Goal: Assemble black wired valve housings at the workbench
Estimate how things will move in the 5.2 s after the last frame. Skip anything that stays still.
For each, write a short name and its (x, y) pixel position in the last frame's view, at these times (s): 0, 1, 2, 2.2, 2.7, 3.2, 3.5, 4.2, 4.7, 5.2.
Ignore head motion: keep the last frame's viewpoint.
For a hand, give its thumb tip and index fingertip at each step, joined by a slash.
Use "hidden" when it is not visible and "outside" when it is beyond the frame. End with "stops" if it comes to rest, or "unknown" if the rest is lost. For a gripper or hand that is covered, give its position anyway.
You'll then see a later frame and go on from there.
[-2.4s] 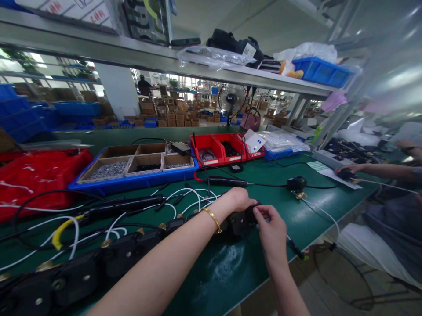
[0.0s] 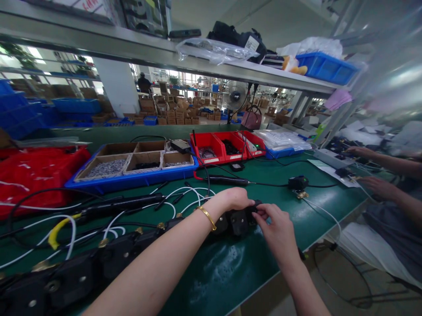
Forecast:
small black plastic insert: hidden hidden hidden hidden (249, 218) (247, 221) (247, 218) (247, 211) (233, 211) (235, 214)
left hand: (256, 206)/(245, 208) (256, 204)/(244, 210) (250, 172)/(252, 189) (251, 176)/(261, 196) (245, 198)/(259, 213) (247, 216)/(248, 223) (243, 216)/(248, 222) (242, 206)/(241, 216) (232, 213)/(237, 209) (235, 213)/(235, 209)
right hand: (255, 210)/(255, 212) (255, 212)/(255, 213) (265, 207)/(264, 203) (256, 201)/(253, 194) (254, 218)/(248, 216) (250, 218)/(245, 214) (244, 221)/(243, 211) (249, 218)/(247, 210) (235, 224)/(230, 216) (235, 222)/(232, 220)

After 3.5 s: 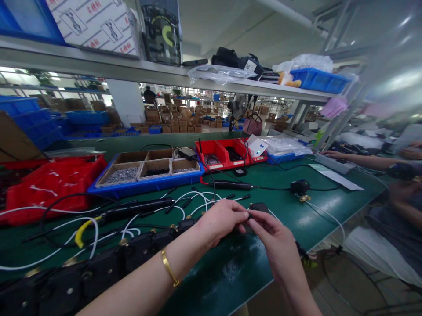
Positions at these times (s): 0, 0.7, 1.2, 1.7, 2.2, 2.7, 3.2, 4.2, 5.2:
small black plastic insert: (252, 217) (252, 211) (239, 213) (241, 215) hidden hidden hidden hidden hidden
left hand: (248, 216)/(253, 221) (247, 206)/(246, 216) (237, 214)/(243, 211) (241, 215)/(241, 211) stops
right hand: (250, 220)/(248, 212) (254, 217)/(252, 210) (241, 224)/(236, 217) (241, 223)/(238, 221) (240, 220)/(240, 222) (241, 219)/(243, 222) (243, 221)/(240, 220) (242, 222)/(243, 219) (242, 223)/(240, 222)

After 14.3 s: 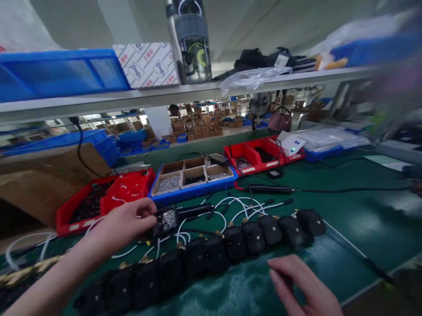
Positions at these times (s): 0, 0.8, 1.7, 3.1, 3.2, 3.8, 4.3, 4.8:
small black square tray of screws: (166, 220) (302, 279) (307, 275) stops
left hand: (152, 221)/(154, 220) (284, 275)/(291, 275) (297, 237)/(298, 242) (337, 240)/(347, 248) (338, 240)/(346, 250) (342, 239)/(345, 247) (342, 238)/(345, 247) (330, 240)/(339, 248)
right hand: (274, 280)/(268, 271) (314, 279)/(309, 284) (328, 228)/(324, 227) (343, 244)/(337, 242) (345, 247)/(337, 241) (345, 248)/(333, 237) (344, 244)/(330, 235) (340, 239)/(337, 243)

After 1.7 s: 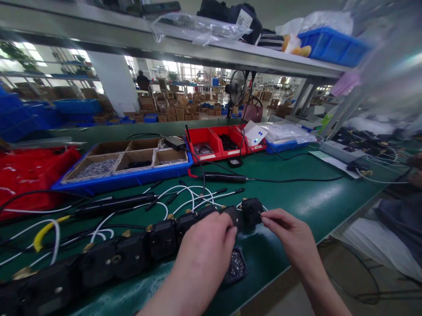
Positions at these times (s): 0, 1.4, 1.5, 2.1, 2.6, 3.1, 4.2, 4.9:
left hand: (231, 231)/(232, 236) (265, 234)/(272, 241) (266, 234)/(271, 243) (269, 233)/(271, 241) (268, 233)/(269, 242) (258, 235)/(264, 242) (239, 209)/(250, 205) (241, 209)/(250, 206)
right hand: (263, 220)/(261, 219) (270, 238)/(266, 235) (271, 240)/(265, 235) (271, 242)/(263, 231) (269, 239)/(260, 229) (267, 234)/(263, 238) (257, 213)/(255, 217) (253, 211)/(259, 212)

